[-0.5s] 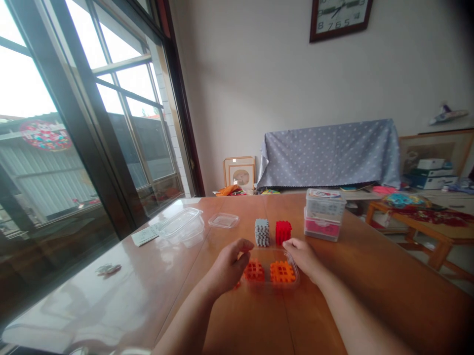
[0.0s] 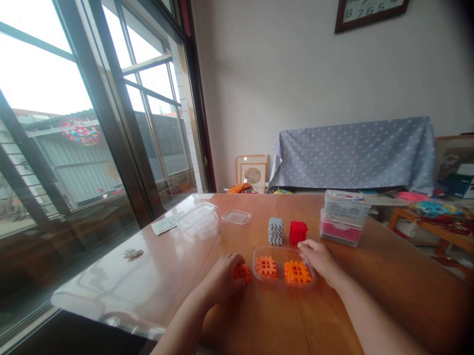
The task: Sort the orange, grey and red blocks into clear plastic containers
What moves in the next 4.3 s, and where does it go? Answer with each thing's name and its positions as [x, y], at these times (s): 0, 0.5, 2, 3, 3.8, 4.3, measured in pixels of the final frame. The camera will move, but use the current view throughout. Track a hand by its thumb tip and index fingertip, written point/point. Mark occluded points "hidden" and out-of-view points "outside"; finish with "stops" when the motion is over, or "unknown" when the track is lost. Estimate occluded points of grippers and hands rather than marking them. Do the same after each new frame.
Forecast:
orange waffle block: [241, 272] [262, 257] [268, 266] [261, 260] stops
left hand: [238, 282]/[243, 270] [258, 267]/[262, 254] [276, 289]/[272, 271] [263, 271]/[258, 250] [241, 233]/[242, 232] [247, 230]/[249, 230]

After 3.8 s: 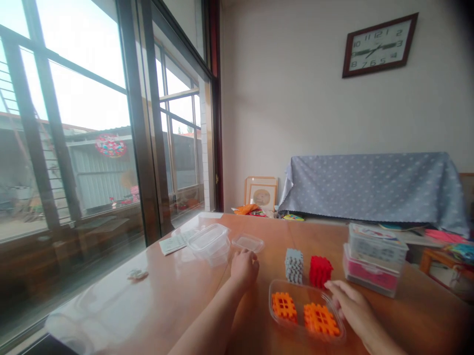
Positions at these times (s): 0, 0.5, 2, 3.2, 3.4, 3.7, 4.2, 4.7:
clear plastic lid: [248, 243] [249, 241] [298, 276] [307, 301] stops
left hand: [256, 262]/[257, 261] [262, 259]/[263, 259] [338, 323]/[340, 328] [277, 273]/[275, 280] [277, 277]/[275, 282] [278, 277]/[275, 284] stops
right hand: [328, 282]/[330, 295] [323, 280]/[324, 293] [334, 283]/[328, 278] [329, 293]/[326, 289] [328, 291]/[326, 290] [327, 291]/[325, 293] [326, 294]/[324, 299] [326, 295]/[326, 299]

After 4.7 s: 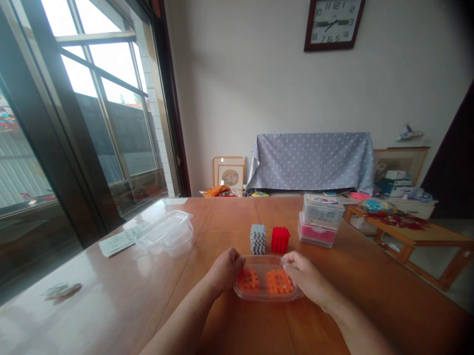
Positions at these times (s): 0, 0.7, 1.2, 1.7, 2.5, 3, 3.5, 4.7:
clear plastic container: [265, 283] [262, 290] [260, 287] [287, 287] [326, 256] stops
clear plastic lid: [266, 276] [265, 276] [263, 274] [287, 277] [327, 249] stops
orange waffle block: [278, 281] [278, 282] [276, 276] [299, 281] [325, 266] [339, 258] stops
orange waffle block: [247, 279] [245, 282] [245, 280] [269, 282] [310, 252] stops
clear plastic container: [168, 242] [168, 242] [168, 242] [168, 242] [168, 242] [168, 242] [168, 242] [182, 231]
clear plastic container with lid: [164, 229] [164, 229] [164, 229] [164, 229] [164, 229] [164, 229] [164, 229] [179, 222]
left hand: [241, 259]/[239, 266] [243, 259]/[239, 265] [244, 256]/[240, 263] [259, 256]/[257, 266] [258, 258]/[253, 264] [254, 256]/[251, 262] [240, 248]/[238, 251] [182, 232]/[186, 226]
right hand: [283, 264]/[283, 267] [288, 257]/[287, 260] [263, 303]/[254, 297] [290, 305]/[278, 302] [329, 264]/[318, 260] [305, 271]/[297, 260] [256, 262]/[260, 272] [257, 273]/[261, 282]

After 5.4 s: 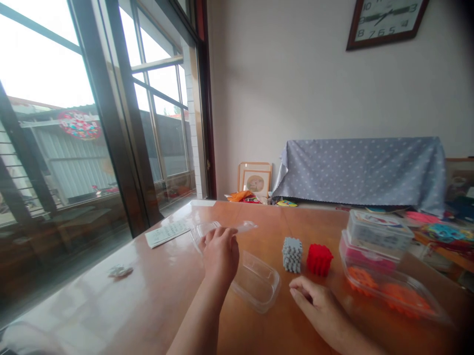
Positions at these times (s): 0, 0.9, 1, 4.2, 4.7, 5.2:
clear plastic container: [252, 281] [260, 283] [262, 287] [306, 307] [306, 305] [304, 303]
clear plastic container with lid: [221, 229] [213, 234] stops
stack of grey blocks: [293, 255] [293, 255] [293, 255] [265, 290] [267, 294] [270, 295]
left hand: [233, 239]/[237, 234] [221, 244]/[223, 240] [221, 243]/[223, 240] [262, 323]/[261, 263] [265, 303]/[260, 264] [271, 299]/[261, 267]
right hand: [293, 292]/[293, 297] [286, 303]/[284, 308] [289, 299]/[292, 310] [330, 290]/[332, 296] [329, 289]/[329, 295] [327, 287]/[327, 292]

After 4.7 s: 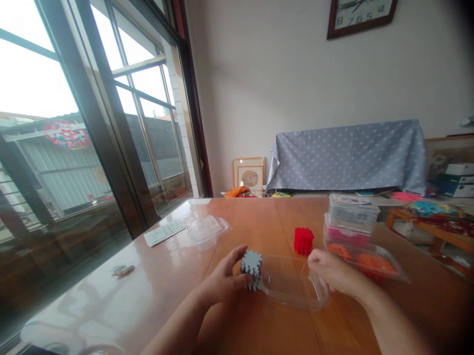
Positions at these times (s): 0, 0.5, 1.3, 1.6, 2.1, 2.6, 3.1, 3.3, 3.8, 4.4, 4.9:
stack of grey blocks: [251, 271] [253, 271] [262, 273] stops
grey interlocking block: [252, 259] [253, 259] [254, 257] [253, 258] [252, 257] [261, 251] [297, 277] [301, 281] [303, 287] stops
left hand: [252, 280]/[248, 249] [255, 275]/[248, 251] [248, 252]/[246, 240] [247, 258]/[247, 241] [246, 267]/[256, 248] [259, 263]/[265, 247] [307, 291]/[303, 273] [306, 292]/[301, 275] [299, 278]/[302, 273] [301, 275]/[305, 275] [251, 254]/[256, 244]
right hand: [310, 264]/[310, 270] [309, 263]/[309, 268] [309, 250]/[313, 262] [309, 251]/[311, 262] [306, 252]/[310, 261] [304, 246]/[307, 260] [306, 243]/[308, 259] [305, 242]/[307, 258] [304, 248]/[308, 262] stops

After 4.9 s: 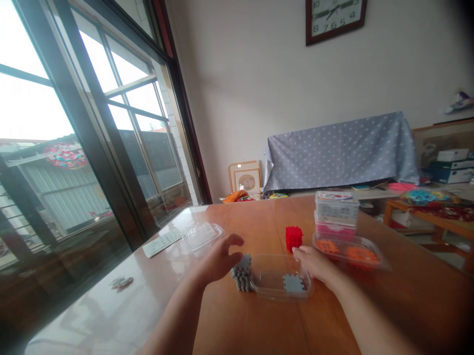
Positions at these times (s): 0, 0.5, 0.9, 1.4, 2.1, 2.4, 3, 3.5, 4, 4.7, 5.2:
grey interlocking block: [242, 263] [242, 261] [249, 255] [275, 272] [272, 282] [272, 282] [276, 277] [276, 277] [274, 277] [270, 284] [270, 284]
grey interlocking block: hidden hidden hidden [240, 262] [240, 262] [240, 262] [240, 262] [240, 262] [240, 262] [238, 265] [270, 266]
left hand: [238, 256]/[244, 246] [243, 272]/[244, 254] [253, 265]/[254, 252] [277, 281]/[280, 268] [252, 253]/[261, 253] [238, 253]/[246, 252] [302, 298]/[281, 300] [302, 300]/[275, 306] [303, 310]/[281, 299] [234, 274]/[237, 257] [268, 278]/[270, 265]

